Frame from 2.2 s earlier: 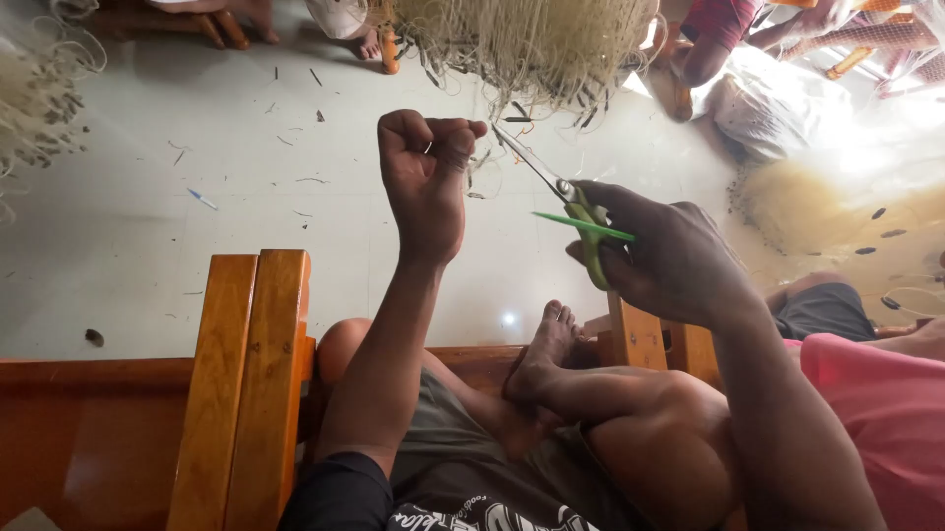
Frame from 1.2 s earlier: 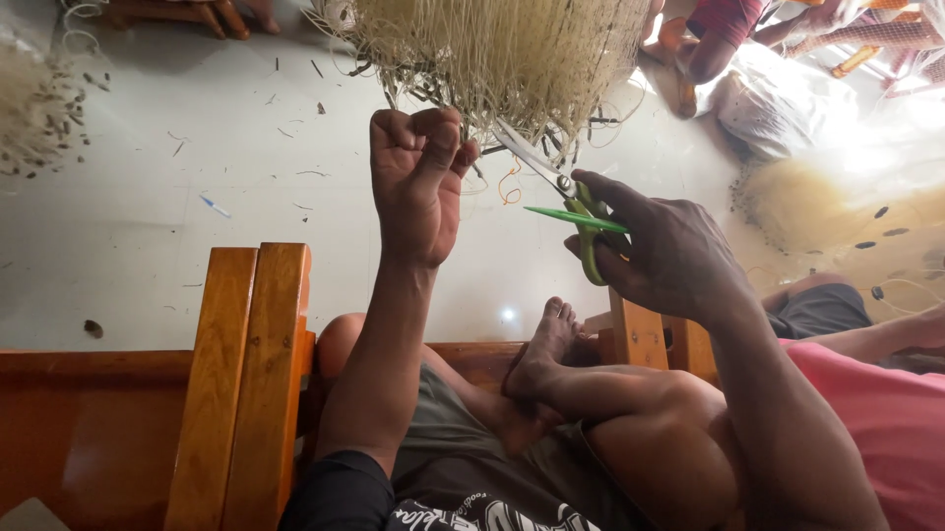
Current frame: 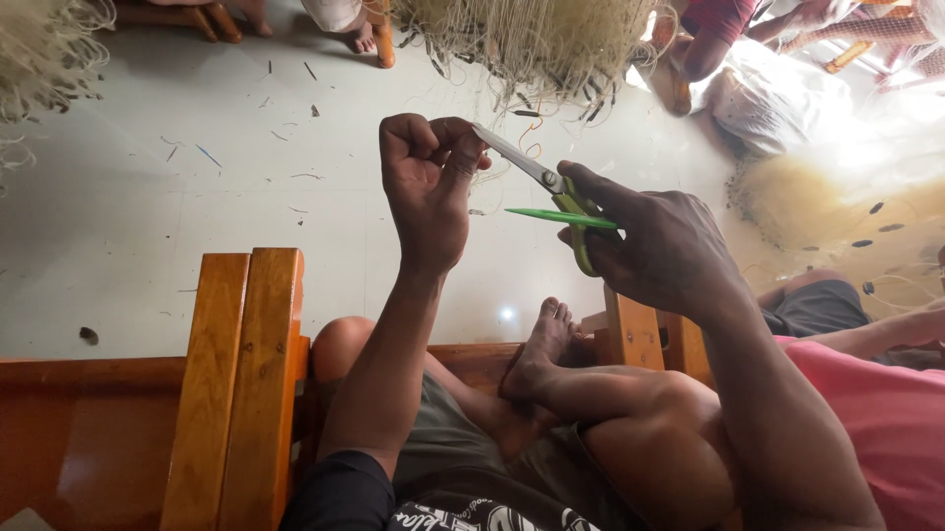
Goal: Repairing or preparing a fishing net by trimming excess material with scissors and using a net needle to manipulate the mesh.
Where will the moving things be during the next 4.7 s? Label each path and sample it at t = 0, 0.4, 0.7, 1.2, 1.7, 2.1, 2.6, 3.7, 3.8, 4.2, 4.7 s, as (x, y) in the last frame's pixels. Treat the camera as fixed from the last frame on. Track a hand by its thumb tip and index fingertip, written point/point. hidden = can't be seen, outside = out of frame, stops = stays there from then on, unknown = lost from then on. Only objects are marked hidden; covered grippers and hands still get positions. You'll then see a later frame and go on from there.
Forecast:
green-handled scissors: (555, 184) (560, 175) (574, 181) (566, 109) (581, 113) (595, 105) (612, 94) (543, 208) (523, 222) (497, 240) (494, 237)
green plastic net needle: (567, 218) (571, 206) (592, 208) (565, 138) (568, 167) (571, 159) (587, 139) (573, 238) (554, 246) (530, 256) (531, 253)
pale nylon fishing net with sinkers: (524, 47) (520, 49) (508, 55) (476, 62) (472, 66) (495, 60) (516, 53) (489, 61) (481, 62) stops
left hand: (472, 140)/(433, 148) (456, 138)/(422, 150) (436, 148)/(409, 156) (467, 184)/(439, 185) (439, 172)/(407, 184) (498, 169)/(432, 165) (470, 153)/(427, 164) (441, 163)/(417, 170) (430, 163)/(403, 170) (409, 162)/(380, 166) (419, 164)/(394, 173)
right hand: (583, 236)/(563, 170) (582, 226)/(571, 165) (575, 238)/(581, 191) (516, 156)/(534, 126) (531, 189)/(545, 140) (535, 167)/(561, 127) (551, 151)/(583, 111) (535, 270)/(519, 221) (520, 274)/(506, 235) (504, 295)/(498, 280) (507, 292)/(496, 278)

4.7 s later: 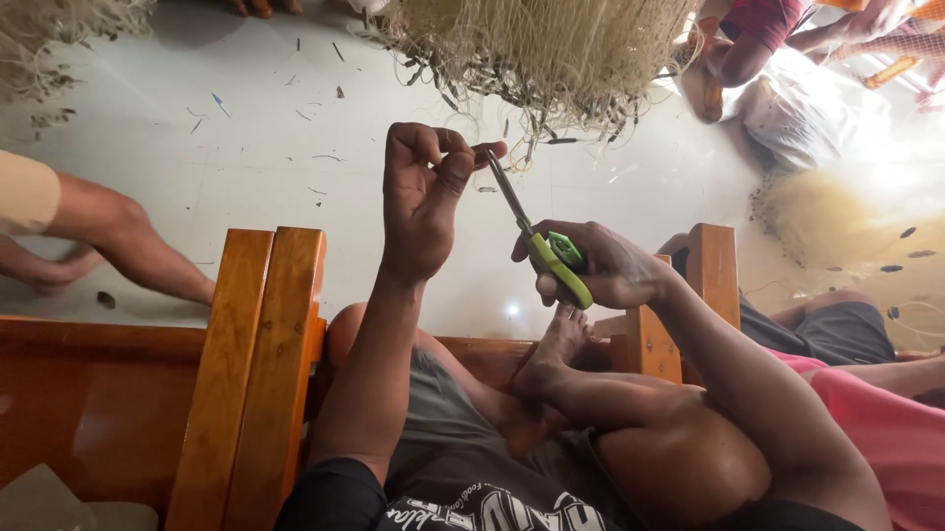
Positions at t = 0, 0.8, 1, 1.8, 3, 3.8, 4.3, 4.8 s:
green-handled scissors: (529, 232) (539, 226) (541, 226) (527, 244) (534, 240) (536, 209) (529, 196) (558, 175)
green plastic net needle: (565, 251) (585, 249) (585, 249) (571, 270) (577, 262) (575, 231) (569, 217) (591, 206)
pale nylon fishing net with sinkers: (534, 56) (566, 52) (568, 53) (546, 67) (547, 63) (570, 60) (564, 87) (529, 84)
left hand: (462, 151)/(436, 158) (482, 150)/(460, 160) (488, 152)/(464, 163) (462, 150)/(437, 159) (484, 124)/(429, 141) (466, 115)/(430, 125) (473, 121)/(441, 128) (394, 104)/(377, 65)
right hand: (538, 288)/(526, 274) (548, 284)/(534, 266) (550, 282)/(533, 264) (542, 294)/(524, 269) (543, 295)/(533, 257) (548, 260)/(527, 239) (536, 246)/(522, 227) (558, 224)/(550, 194)

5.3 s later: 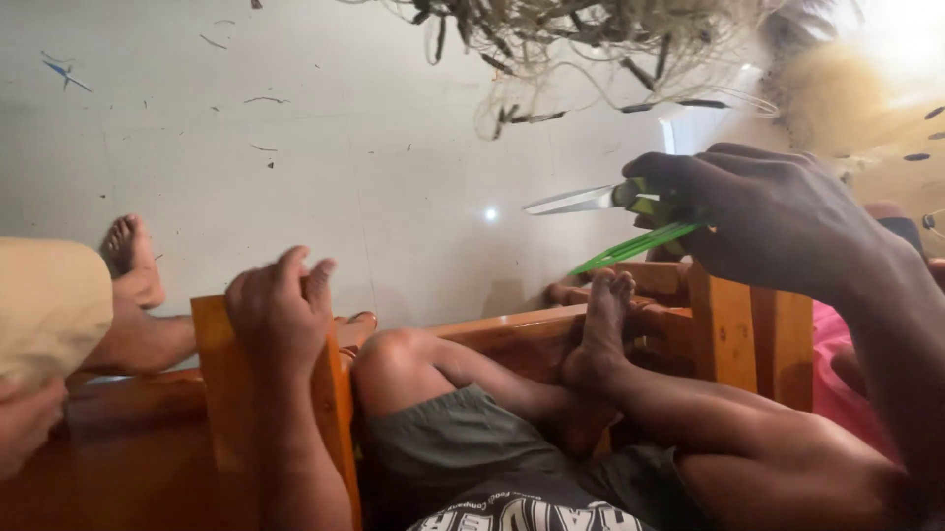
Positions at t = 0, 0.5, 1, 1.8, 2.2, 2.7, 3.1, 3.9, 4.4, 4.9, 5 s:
green-handled scissors: (626, 195) (468, 189) (509, 219) (432, 137) (476, 232) (614, 253) (750, 355) (620, 381) (595, 352) (679, 335) (656, 346)
green plastic net needle: (642, 245) (489, 237) (521, 267) (456, 191) (528, 303) (668, 370) (798, 479) (649, 452) (614, 404) (714, 405) (688, 409)
pale nylon fishing net with sinkers: (591, 37) (591, 37) (591, 37) (591, 37) (591, 37) (591, 37) outside outside outside outside outside
left hand: (328, 260)/(304, 254) (341, 256)/(312, 276) (342, 267)/(314, 281) (357, 321)/(280, 311) (329, 341)/(282, 323) (576, 163)/(568, 157) outside outside outside (731, 56)/(726, 11) (710, 49)/(717, 27)
right hand: (686, 230)/(640, 169) (542, 215)/(494, 167) (584, 262)/(541, 210) (496, 154)/(466, 124) (563, 252)/(501, 207) (664, 310)/(636, 240) (781, 428)/(749, 338) (673, 421)/(638, 382) (662, 395)/(616, 348) (721, 393)/(683, 325) (712, 401)/(669, 336)

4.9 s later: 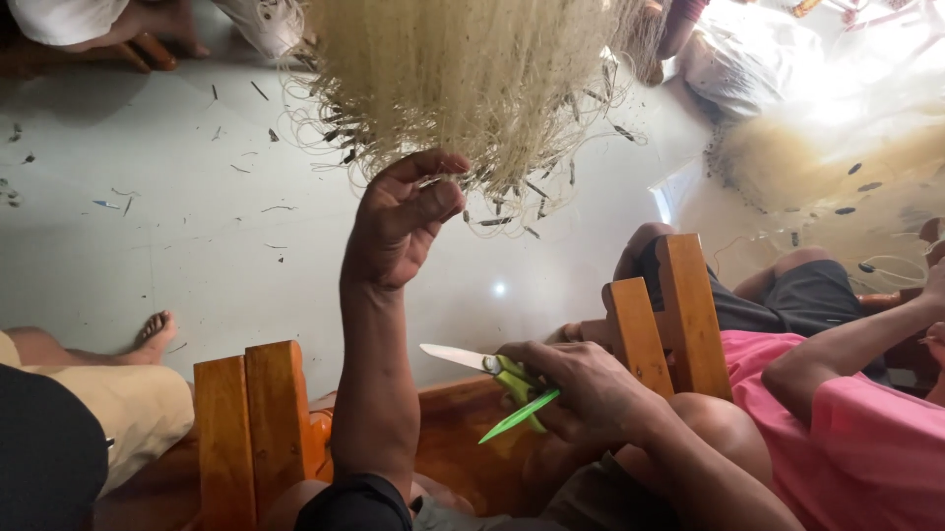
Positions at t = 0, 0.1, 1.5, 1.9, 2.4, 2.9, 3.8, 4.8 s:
green-handled scissors: (495, 364) (487, 375) (474, 411) (486, 410) (501, 400) (629, 274) (420, 319) (239, 184)
green plastic net needle: (523, 414) (512, 422) (506, 450) (533, 461) (545, 460) (629, 331) (550, 247) hidden
pale nylon fishing net with sinkers: (458, 89) (448, 91) (457, 75) (485, 68) (498, 81) (477, 121) (509, 152) (495, 124)
left hand: (453, 191)/(457, 165) (444, 187)/(451, 174) (424, 217)/(433, 214) (400, 193)/(365, 206) (404, 183)/(367, 216) (436, 248)/(413, 251) (457, 251)/(450, 246) (296, 154)/(306, 192)
right hand: (530, 406)/(496, 356) (533, 414)/(494, 366) (520, 441)/(480, 417) (495, 452)/(476, 406) (515, 438)/(491, 393) (592, 302)/(629, 255) (580, 284)/(550, 277) (611, 356)/(632, 314)

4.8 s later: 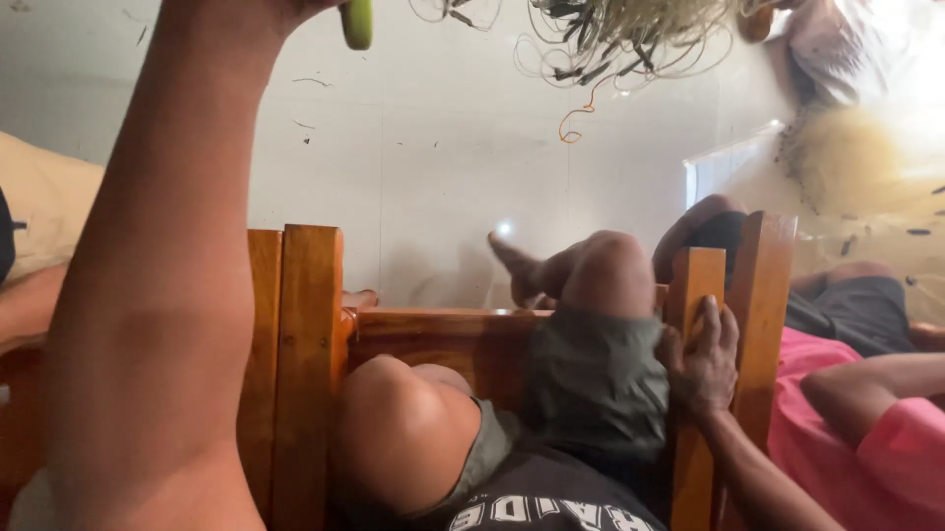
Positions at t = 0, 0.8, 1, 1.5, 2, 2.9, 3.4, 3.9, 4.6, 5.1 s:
green-handled scissors: (354, 15) (479, 38) (534, 55) (730, 243) (716, 242) (548, 243) (515, 235) (471, 280) (578, 335) (530, 306)
green plastic net needle: hidden outside (565, 7) (683, 159) (694, 175) (890, 265) (922, 364) (647, 241) (595, 283) (643, 270)
pale nylon fishing net with sinkers: (628, 32) (612, 9) (619, 22) (693, 14) outside outside outside outside outside outside
left hand: outside/(434, 51) outside outside (710, 123)/(673, 139) (729, 150)/(696, 162) (509, 131)/(511, 150) (490, 128)/(502, 164) (436, 176)/(465, 197) (570, 265)/(566, 240) (519, 193)/(554, 108)
right hand: (673, 332)/(714, 295) (698, 303)/(751, 272) (691, 293)/(747, 261) (719, 284)/(748, 250) (715, 227)/(766, 199) (806, 260)/(813, 247) (908, 368)/outside (631, 266)/(617, 247) (549, 304)/(573, 277) (611, 274)/(643, 231)

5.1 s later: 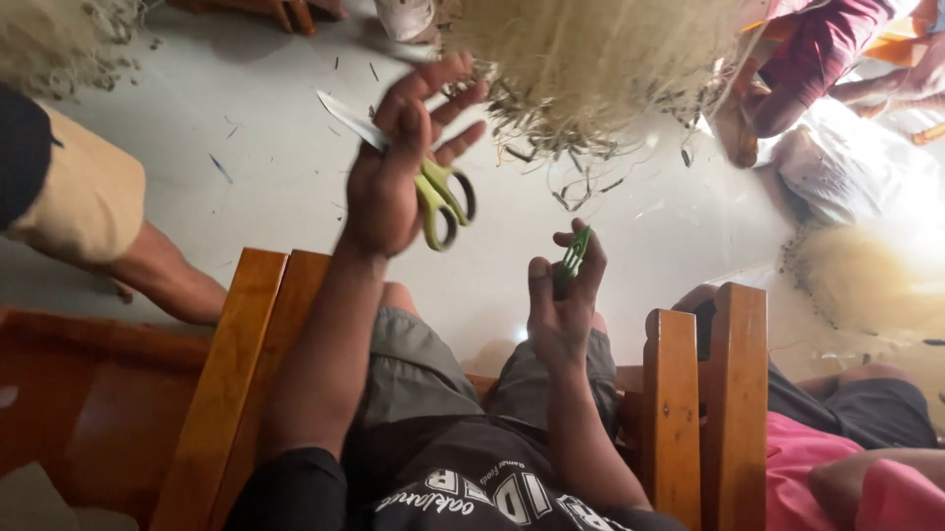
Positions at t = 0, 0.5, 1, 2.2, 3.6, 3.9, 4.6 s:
green-handled scissors: (406, 162) (298, 270) (284, 313) stops
green plastic net needle: (571, 261) (602, 302) (527, 323) (545, 204) (449, 416) (607, 404) (517, 212)
pale nylon fishing net with sinkers: (591, 71) (591, 71) (591, 71) (569, 59) (633, 67) (627, 64) (588, 71)
left hand: (417, 110)/(452, 74) (310, 266)/(303, 252) (492, 202)/(523, 228) (434, 157)/(456, 172) (483, 167)/(458, 142) (488, 163)/(444, 148) (460, 203)/(446, 174)
right hand: (543, 262)/(571, 229) (569, 292)/(581, 269) (519, 321)/(504, 290) (556, 214)/(548, 200) (435, 425)/(420, 422) (591, 340)/(630, 350) (535, 217)/(514, 201)

